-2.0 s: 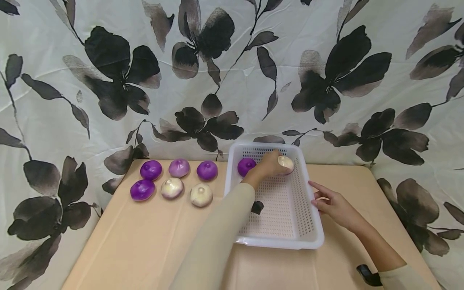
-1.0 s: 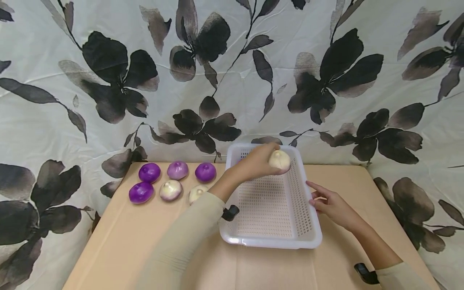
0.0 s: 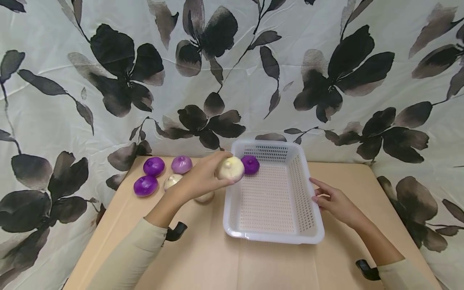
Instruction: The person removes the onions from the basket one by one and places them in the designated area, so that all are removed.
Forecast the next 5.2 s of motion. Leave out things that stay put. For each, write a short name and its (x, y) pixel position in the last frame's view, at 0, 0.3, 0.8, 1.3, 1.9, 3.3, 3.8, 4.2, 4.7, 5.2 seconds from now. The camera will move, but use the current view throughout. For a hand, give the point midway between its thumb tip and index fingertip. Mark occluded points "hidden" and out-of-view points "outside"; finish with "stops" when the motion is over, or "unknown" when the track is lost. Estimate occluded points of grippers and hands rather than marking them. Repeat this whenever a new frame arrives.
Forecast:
white peeled onion: (231, 169) (216, 179) (200, 203) (196, 212) (194, 218) stops
left hand: (232, 169) (216, 179) (198, 206) (194, 215) (192, 221) (188, 209) (209, 175) (236, 156) (254, 147) (258, 153)

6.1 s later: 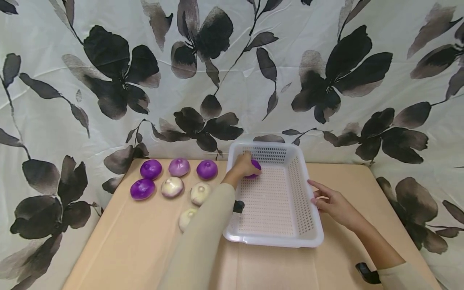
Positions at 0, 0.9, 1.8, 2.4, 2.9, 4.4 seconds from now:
purple onion: (252, 168) (253, 168) (253, 158) (229, 165) (193, 172) (161, 216)
left hand: (255, 165) (255, 168) (255, 157) (232, 163) (195, 171) (161, 220)

